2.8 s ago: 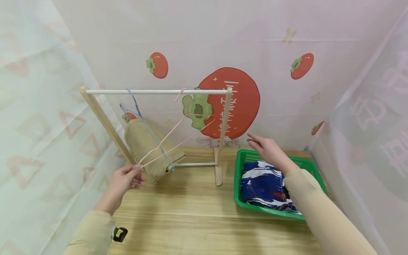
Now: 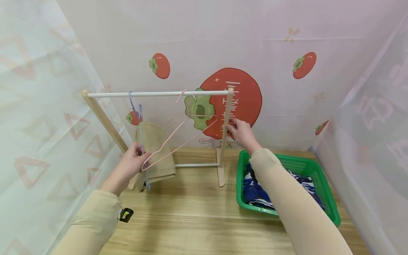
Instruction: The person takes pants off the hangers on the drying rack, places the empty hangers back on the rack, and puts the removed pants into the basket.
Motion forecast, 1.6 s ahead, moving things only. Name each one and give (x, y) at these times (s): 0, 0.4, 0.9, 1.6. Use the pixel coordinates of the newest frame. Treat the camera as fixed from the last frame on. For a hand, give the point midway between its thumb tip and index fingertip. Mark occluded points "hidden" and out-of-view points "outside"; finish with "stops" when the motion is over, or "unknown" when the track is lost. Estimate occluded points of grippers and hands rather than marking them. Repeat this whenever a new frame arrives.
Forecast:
blue wire hanger: (141, 135) (140, 135) (134, 136) (133, 131)
khaki pants: (156, 154) (155, 154) (149, 155) (148, 159)
left hand: (145, 153) (142, 163) (132, 168) (120, 163)

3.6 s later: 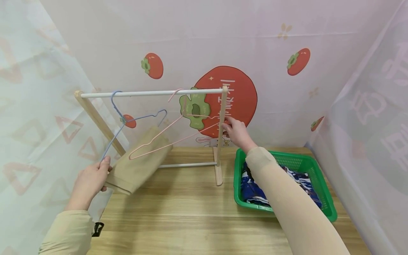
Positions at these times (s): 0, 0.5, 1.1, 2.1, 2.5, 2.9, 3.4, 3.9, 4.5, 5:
blue wire hanger: (128, 129) (131, 130) (131, 129) (137, 148) (140, 154) (145, 161) (149, 172) (149, 179) (160, 181) (173, 169)
khaki pants: (140, 162) (139, 165) (138, 166) (138, 187) (142, 195) (143, 202) (146, 213) (145, 220) (155, 221) (170, 210)
left hand: (105, 164) (99, 167) (95, 166) (93, 182) (96, 191) (96, 199) (101, 207) (98, 214) (109, 214) (127, 201)
right hand: (218, 121) (218, 121) (218, 121) (225, 124) (226, 131) (221, 142) (217, 149) (205, 162) (200, 167) (198, 174)

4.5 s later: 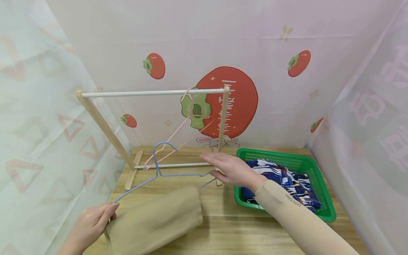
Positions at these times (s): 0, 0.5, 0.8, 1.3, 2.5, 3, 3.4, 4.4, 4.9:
blue wire hanger: (162, 180) (174, 169) (181, 161) (187, 151) (192, 145) (193, 144) stops
khaki pants: (156, 220) (171, 210) (179, 203) (186, 197) (193, 191) (194, 189) (197, 188) stops
left hand: (111, 213) (129, 200) (137, 195) (145, 187) (151, 182) (153, 182) stops
right hand: (202, 167) (200, 174) (198, 181) (191, 196) (175, 210) (172, 205) (170, 204) (168, 202) (171, 200)

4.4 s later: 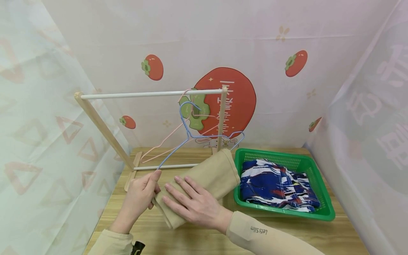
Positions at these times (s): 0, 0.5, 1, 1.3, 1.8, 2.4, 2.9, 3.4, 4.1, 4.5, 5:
blue wire hanger: (193, 142) (190, 142) (194, 143) (194, 143) (194, 144) (192, 148) (189, 153) (185, 156) (182, 157) stops
khaki pants: (197, 188) (196, 186) (199, 187) (199, 186) (200, 185) (202, 183) (201, 182) (203, 180) (215, 169) (217, 173) (219, 177)
left hand: (155, 183) (155, 183) (157, 184) (157, 184) (157, 184) (151, 185) (148, 188) (141, 190) (139, 189) stops
right hand: (167, 203) (170, 201) (172, 197) (174, 196) (177, 194) (187, 188) (204, 178) (211, 174) (234, 161) (235, 164) (230, 176)

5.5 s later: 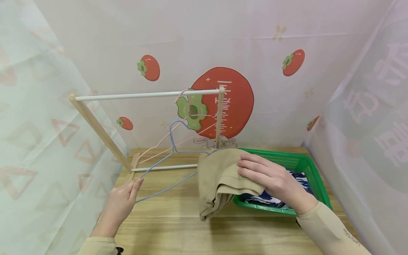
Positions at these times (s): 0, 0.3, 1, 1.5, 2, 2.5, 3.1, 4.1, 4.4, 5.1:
blue wire hanger: (178, 157) (167, 150) (182, 135) (188, 128) stops
khaki pants: (226, 179) (241, 185) (250, 188) (252, 184) (254, 183) (257, 178) (260, 167) (260, 154) (257, 152) (251, 163)
left hand: (134, 189) (126, 189) (142, 169) (152, 157) (153, 156) (149, 162) (141, 178) (175, 204) (179, 208) (197, 228)
right hand: (240, 174) (250, 174) (260, 174) (263, 172) (265, 170) (268, 163) (269, 151) (267, 135) (264, 134) (258, 148)

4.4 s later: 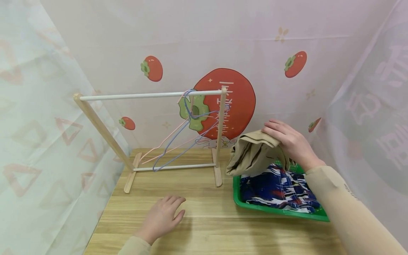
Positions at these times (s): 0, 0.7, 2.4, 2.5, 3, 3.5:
khaki pants: (258, 153) (253, 163) hidden (271, 184) (277, 185) (277, 185)
left hand: (181, 207) (198, 228) (196, 232) (196, 232) unknown
right hand: (265, 135) (260, 149) unknown

